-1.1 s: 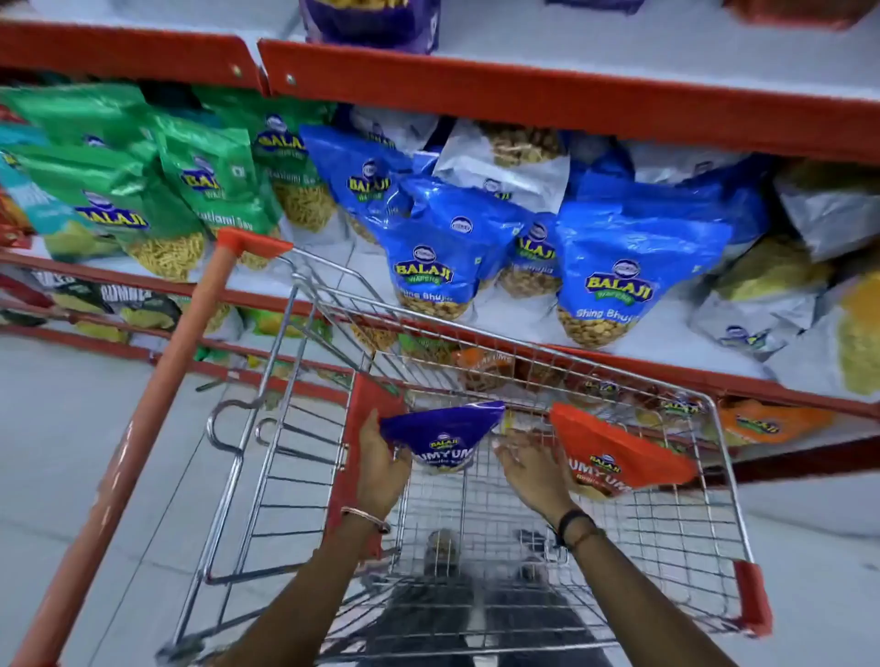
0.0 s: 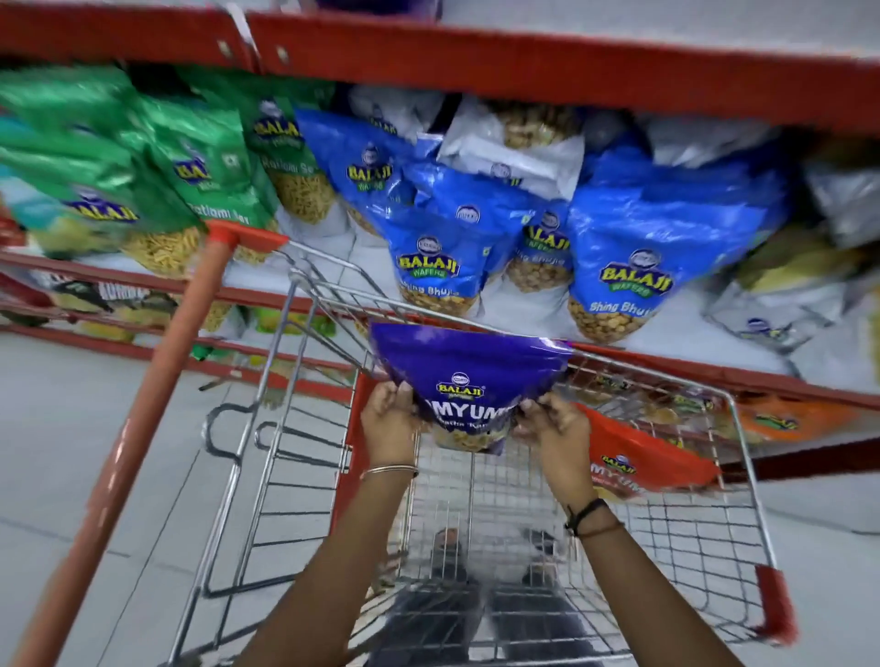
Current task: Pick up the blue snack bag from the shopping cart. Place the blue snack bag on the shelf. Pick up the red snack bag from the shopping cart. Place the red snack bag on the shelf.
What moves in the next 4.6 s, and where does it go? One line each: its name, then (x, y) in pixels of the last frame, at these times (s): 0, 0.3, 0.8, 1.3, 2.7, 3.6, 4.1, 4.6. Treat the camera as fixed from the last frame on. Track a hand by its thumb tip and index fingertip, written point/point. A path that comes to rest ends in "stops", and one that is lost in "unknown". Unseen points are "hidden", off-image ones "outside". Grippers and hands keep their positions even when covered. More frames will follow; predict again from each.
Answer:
dark blue Numyums snack bag: (465, 386) (537, 266) outside outside outside stops
red Numyums snack bag: (633, 461) (633, 461) hidden hidden (646, 469) (615, 452) (785, 358) outside
left hand: (414, 384)/(408, 397) (429, 257)/(417, 275) outside outside (589, 395)/(558, 352) (567, 432)/(580, 430) (684, 343)/(691, 347) outside
right hand: (521, 399)/(522, 403) (635, 287)/(642, 290) outside outside (698, 478)/(685, 477) (677, 482)/(668, 482) outside unknown

